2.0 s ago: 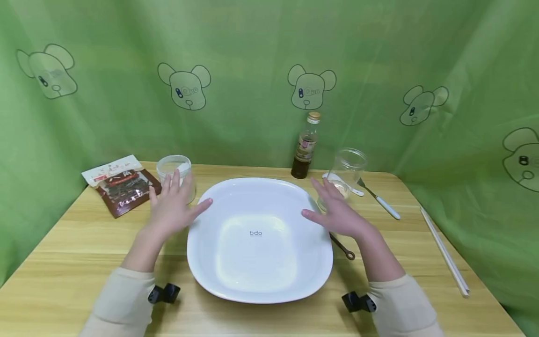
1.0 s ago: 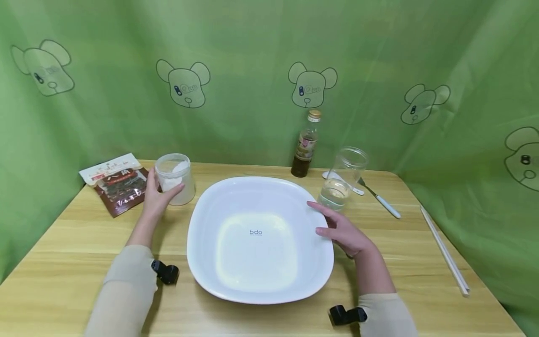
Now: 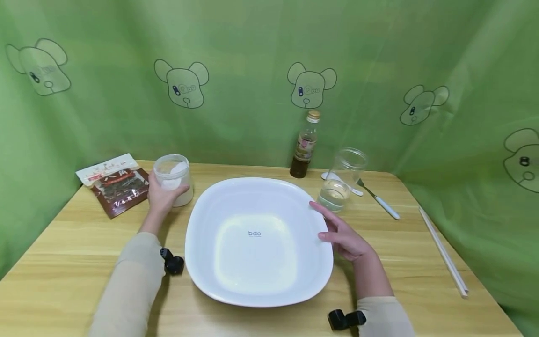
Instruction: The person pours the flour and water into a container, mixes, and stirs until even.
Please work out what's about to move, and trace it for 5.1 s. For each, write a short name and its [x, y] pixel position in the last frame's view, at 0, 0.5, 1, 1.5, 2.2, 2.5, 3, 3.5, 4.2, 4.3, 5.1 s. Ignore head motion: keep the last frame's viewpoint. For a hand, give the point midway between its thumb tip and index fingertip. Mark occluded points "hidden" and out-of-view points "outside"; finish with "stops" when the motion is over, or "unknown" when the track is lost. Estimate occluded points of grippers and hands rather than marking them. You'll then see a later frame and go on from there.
clear plastic jar of flour: [174, 179] [172, 176] [176, 170] [183, 165] [199, 162] [207, 165] [214, 165] [224, 167] [230, 180] [230, 180] [232, 185]
left hand: [187, 177] [185, 174] [191, 168] [197, 166] [209, 164] [215, 166] [222, 166] [232, 167] [240, 177] [240, 178] [243, 183]

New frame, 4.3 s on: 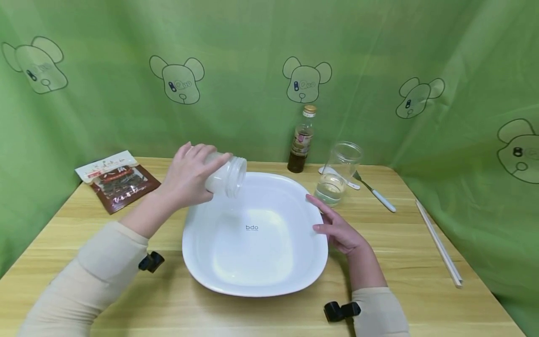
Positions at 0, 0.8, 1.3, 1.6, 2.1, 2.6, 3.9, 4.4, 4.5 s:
clear plastic jar of flour: [225, 174] [226, 179] [229, 184] [230, 184] [232, 186] [233, 187] [206, 157] [182, 155] [178, 156]
left hand: [236, 173] [239, 177] [241, 180] [243, 182] [245, 183] [246, 185] [219, 158] [195, 151] [191, 152]

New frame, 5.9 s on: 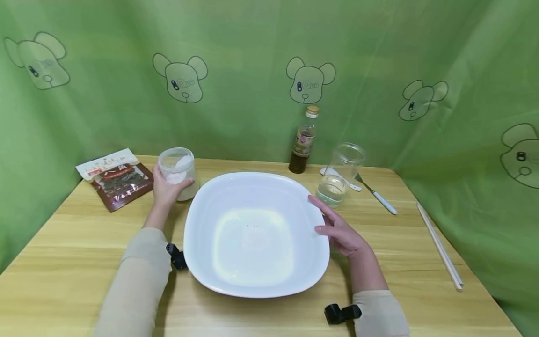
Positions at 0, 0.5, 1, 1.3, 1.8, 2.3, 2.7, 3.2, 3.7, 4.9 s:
left hand: [192, 169] [192, 171] [185, 171] [178, 163] [198, 180] [215, 208] [214, 207] [214, 202] [213, 205] [212, 207]
right hand: [325, 212] [325, 211] [325, 211] [325, 211] [325, 211] [325, 211] [326, 209] [326, 204] [346, 194] [356, 169]

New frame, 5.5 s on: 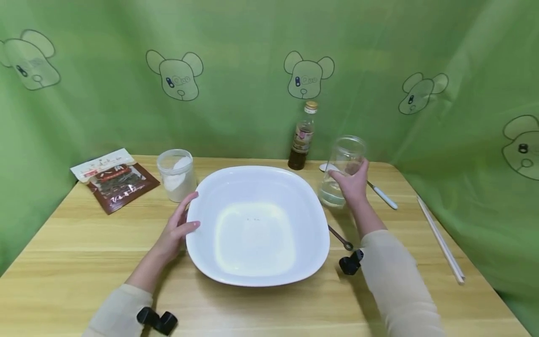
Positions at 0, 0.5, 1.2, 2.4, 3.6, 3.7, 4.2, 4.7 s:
tall clear water jar: [341, 171] [345, 176] [345, 190] [339, 199] [335, 199] stops
right hand: [354, 163] [356, 167] [350, 181] [339, 192] [334, 193] stops

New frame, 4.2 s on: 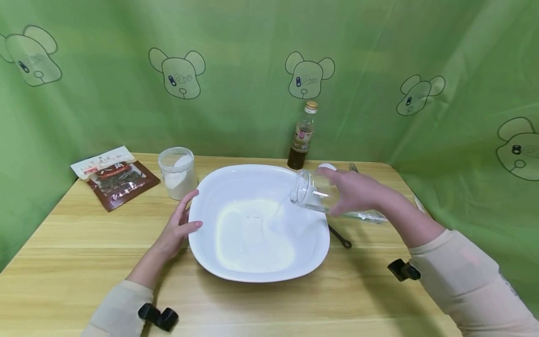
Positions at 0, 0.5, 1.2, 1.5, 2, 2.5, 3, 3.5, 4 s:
right hand: [335, 190] [335, 190] [332, 191] [331, 192] [333, 192] [335, 191] [335, 191] [334, 190] [345, 178]

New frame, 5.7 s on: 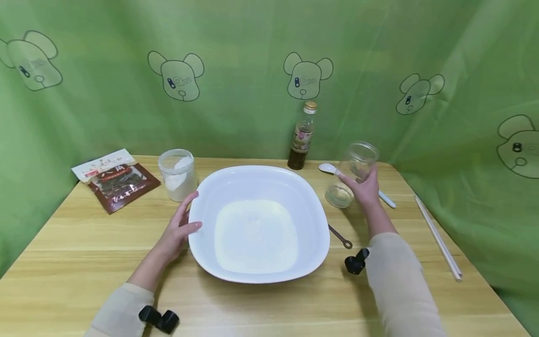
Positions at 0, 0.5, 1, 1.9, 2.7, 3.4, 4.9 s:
right hand: [367, 168] [372, 177] [367, 195] [349, 223] [351, 228] [355, 228] [356, 227]

